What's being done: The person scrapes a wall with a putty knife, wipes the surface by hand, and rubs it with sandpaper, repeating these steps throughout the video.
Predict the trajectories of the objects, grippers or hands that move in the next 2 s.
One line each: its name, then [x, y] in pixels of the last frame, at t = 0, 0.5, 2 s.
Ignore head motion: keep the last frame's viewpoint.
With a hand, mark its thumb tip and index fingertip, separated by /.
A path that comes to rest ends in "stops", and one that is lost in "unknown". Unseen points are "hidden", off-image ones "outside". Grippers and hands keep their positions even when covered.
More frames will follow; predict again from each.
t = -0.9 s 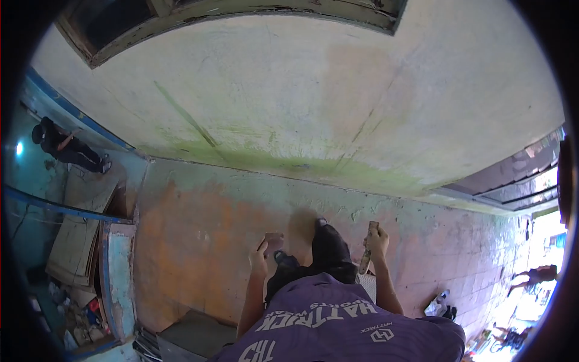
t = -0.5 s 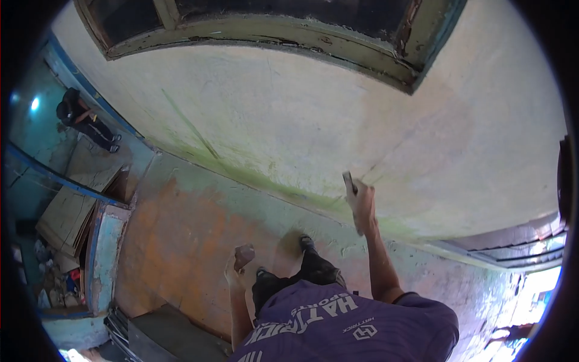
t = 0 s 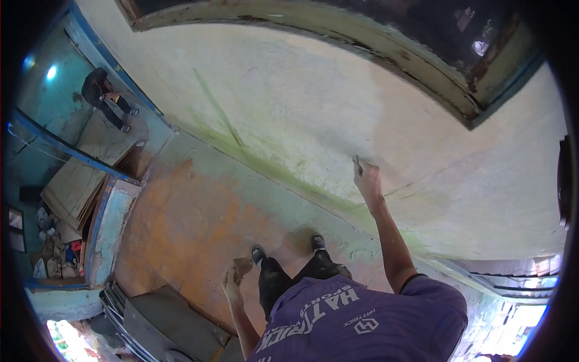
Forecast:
metal putty knife: [359, 168] [329, 157] [276, 210]
brown piece of sandpaper: [242, 267] [205, 272] [236, 112]
left hand: [230, 271]/[233, 267] [201, 277]/[201, 271] [229, 116]/[237, 104]
right hand: [355, 166]/[354, 164] [323, 156]/[326, 153] [285, 189]/[282, 194]

